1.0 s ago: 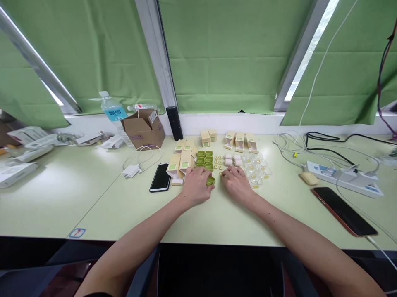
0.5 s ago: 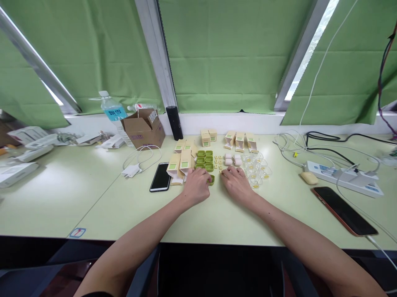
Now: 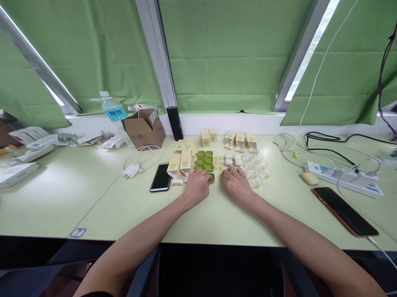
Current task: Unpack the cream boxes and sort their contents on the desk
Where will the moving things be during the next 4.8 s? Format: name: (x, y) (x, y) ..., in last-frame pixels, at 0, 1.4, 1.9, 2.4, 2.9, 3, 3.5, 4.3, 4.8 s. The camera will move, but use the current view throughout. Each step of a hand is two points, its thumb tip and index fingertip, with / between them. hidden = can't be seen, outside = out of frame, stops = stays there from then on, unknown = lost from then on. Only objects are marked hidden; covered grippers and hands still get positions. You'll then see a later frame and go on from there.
cream cardboard box: (213, 134) hidden (214, 134) (216, 133) (221, 184) (218, 192) (219, 193) (216, 186) (217, 187)
left hand: (208, 180)/(211, 184) (209, 176)/(214, 178) (209, 175)/(214, 176) (208, 175)/(212, 176) (203, 170)/(206, 165) (204, 174)/(209, 166) (207, 193)/(222, 173) (212, 194)/(218, 178) (214, 193)/(219, 179)
right hand: (229, 180)/(223, 180) (213, 141)/(214, 132) (215, 139)/(213, 133) (220, 138)/(216, 132) (224, 187)/(222, 170) (222, 196)/(217, 180) (237, 187)/(228, 180) (222, 188)/(221, 177) (221, 192)/(220, 175)

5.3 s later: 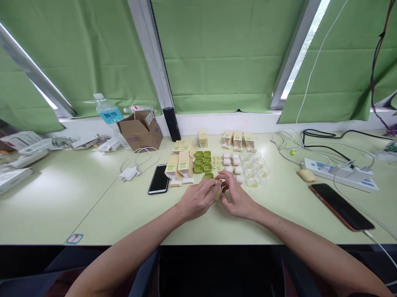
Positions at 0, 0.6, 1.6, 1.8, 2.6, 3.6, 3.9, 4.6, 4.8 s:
cream cardboard box: (218, 189) (217, 189) (213, 184) (213, 184) (214, 182) (216, 181) (222, 177) stops
green plastic tray: hidden hidden hidden hidden (220, 181) (223, 192) stops
left hand: (214, 196)/(223, 184) (212, 195)/(220, 181) (210, 190)/(216, 175) (208, 189)/(215, 174) (209, 188)/(216, 175) (206, 177)/(209, 168) (206, 181)/(208, 169) (210, 187)/(208, 170) (210, 187)/(208, 171)
right hand: (221, 197)/(217, 174) (222, 189)/(218, 176) (234, 183)/(219, 183) (233, 186)/(225, 190) (225, 179)/(226, 182) (222, 186)/(219, 172) (227, 180)/(225, 171) (223, 178)/(224, 171) (223, 178)/(223, 171)

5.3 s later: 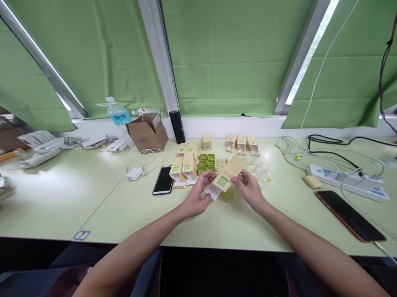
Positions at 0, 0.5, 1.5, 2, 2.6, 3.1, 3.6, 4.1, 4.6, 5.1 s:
cream cardboard box: (227, 176) (225, 177) (222, 175) (185, 147) (186, 151) stops
green plastic tray: (228, 193) (228, 193) (228, 193) (228, 193) (227, 193) (228, 193) (226, 193) (226, 190) (227, 184) (208, 171)
small yellow ring clip: hidden hidden hidden (227, 190) (228, 190) (228, 189) hidden hidden hidden (208, 165)
left hand: (215, 193)/(215, 175) (211, 189)/(216, 176) (215, 185)/(214, 192) (179, 149)/(178, 159) (181, 148)/(178, 157) (182, 148)/(178, 156) (218, 192)/(221, 174) (224, 198)/(224, 181) (223, 195)/(226, 178) (209, 176)/(205, 167)
right hand: (231, 177)/(229, 172) (230, 178)/(230, 176) (230, 180)/(235, 177) (231, 179)/(230, 176) (229, 181)/(227, 179) (229, 183)/(227, 180) (229, 189)/(228, 189) (229, 187)/(227, 190) (228, 180)/(228, 182) (226, 196)/(225, 198)

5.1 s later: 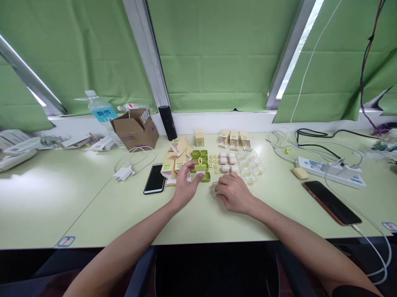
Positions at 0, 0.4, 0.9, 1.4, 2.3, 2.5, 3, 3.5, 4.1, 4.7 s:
green plastic tray: (200, 167) (201, 168) (202, 168) (203, 169) (207, 176) (206, 177) (204, 178) (205, 177) (202, 172) (202, 172)
clear plastic cover: (215, 190) (250, 176) (262, 185) (262, 181) stops
white rounded case: (200, 173) (202, 174) (202, 174) (204, 173) (212, 179) (211, 179) (210, 179) (213, 176) (225, 172) (226, 177)
small yellow ring clip: (200, 161) (201, 162) (202, 162) (203, 165) hidden hidden hidden hidden (202, 171) (202, 171)
left hand: (201, 172)/(197, 164) (202, 173)/(197, 165) (203, 173)/(198, 165) (205, 173)/(199, 168) (207, 181)/(210, 172) (208, 181)/(211, 173) (203, 179)/(210, 175) (211, 184)/(209, 172) (204, 178)/(199, 166) (205, 179)/(198, 167)
right hand: (218, 192)/(218, 193) (256, 170)/(252, 175) (265, 180)/(263, 184) (214, 181)/(207, 175) (212, 184)/(208, 174) (211, 185)/(206, 173) (210, 183)/(205, 175) (213, 181)/(209, 173) (226, 174)/(225, 171) (227, 178)/(225, 173)

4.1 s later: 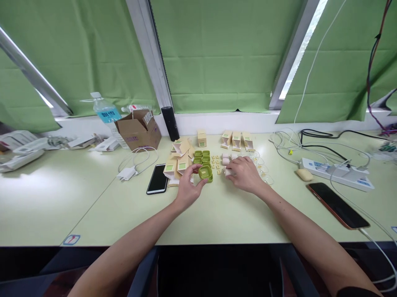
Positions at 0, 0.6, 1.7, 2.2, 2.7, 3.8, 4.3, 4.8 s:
green plastic tray: (205, 172) (204, 173) (211, 179) (218, 178) (215, 181) (214, 179) (214, 184) (204, 167)
small yellow ring clip: (205, 172) (204, 172) hidden hidden hidden (212, 176) (214, 181) (221, 176)
left hand: (206, 178)/(202, 167) (208, 180)/(201, 168) (211, 185)/(213, 171) (208, 179)/(209, 172) (211, 180)/(210, 180) (209, 181)/(213, 171) (214, 187)/(215, 173) (203, 173)/(203, 166)
right hand: (229, 175)/(228, 171) (230, 179)/(228, 174) (216, 186)/(211, 170) (219, 183)/(216, 171) (221, 184)/(213, 175) (217, 184)/(212, 178) (217, 184)/(212, 186) (223, 176)/(219, 177)

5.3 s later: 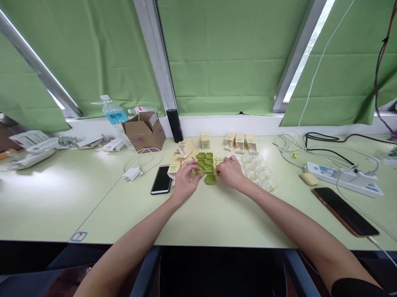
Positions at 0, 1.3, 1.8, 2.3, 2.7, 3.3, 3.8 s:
cream cardboard box: (205, 143) (205, 143) (205, 143) (205, 143) (205, 143) (206, 140) (209, 135)
green plastic tray: (200, 169) (202, 179) stops
left hand: (202, 173)/(200, 172) (207, 184)/(200, 185) (199, 182)/(201, 186) (200, 180)/(202, 181) (192, 166)/(193, 165) (201, 174)/(204, 175) (200, 172)/(201, 167)

